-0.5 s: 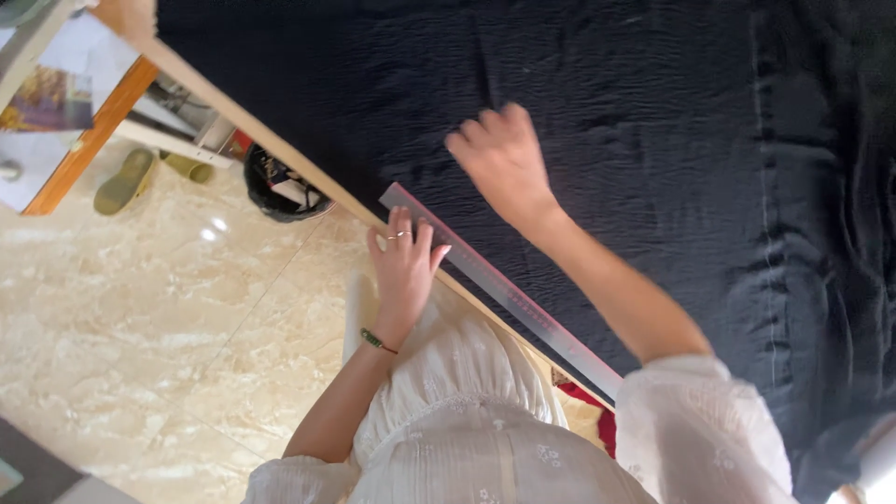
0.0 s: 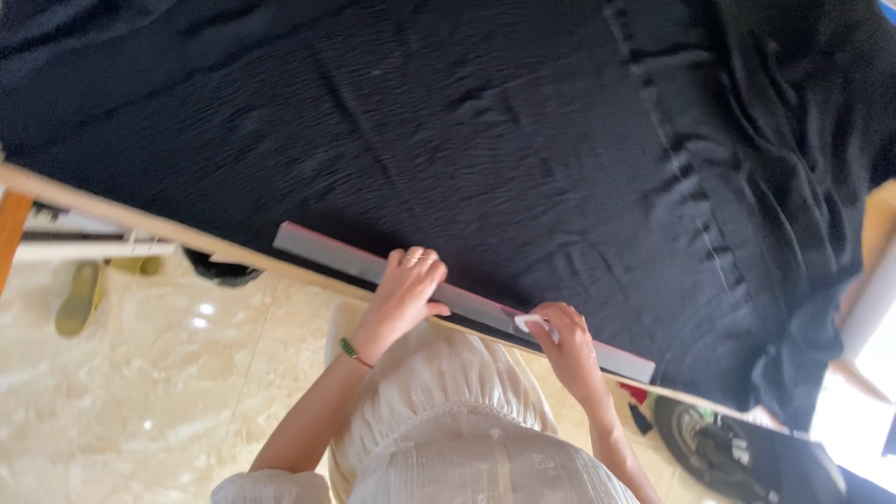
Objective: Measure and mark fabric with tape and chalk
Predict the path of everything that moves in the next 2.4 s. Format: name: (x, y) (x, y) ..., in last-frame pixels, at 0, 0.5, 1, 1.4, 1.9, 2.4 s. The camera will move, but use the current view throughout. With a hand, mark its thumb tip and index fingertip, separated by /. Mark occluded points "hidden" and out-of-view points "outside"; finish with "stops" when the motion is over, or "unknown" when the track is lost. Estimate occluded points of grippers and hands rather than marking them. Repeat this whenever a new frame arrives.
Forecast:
long clear ruler with red edge: (465, 304) (472, 278) (273, 65) (368, 13) outside outside
white tailor's chalk: (529, 323) (586, 356) (379, 273) (400, 207) (507, 38) outside
left hand: (442, 318)/(436, 284) (473, 278)/(461, 254) (295, 123)/(323, 121) (340, 43)/(341, 35) outside outside
right hand: (525, 324)/(529, 320) (583, 358)/(585, 353) (381, 271)/(380, 269) (399, 203)/(398, 205) (508, 41)/(504, 44) outside

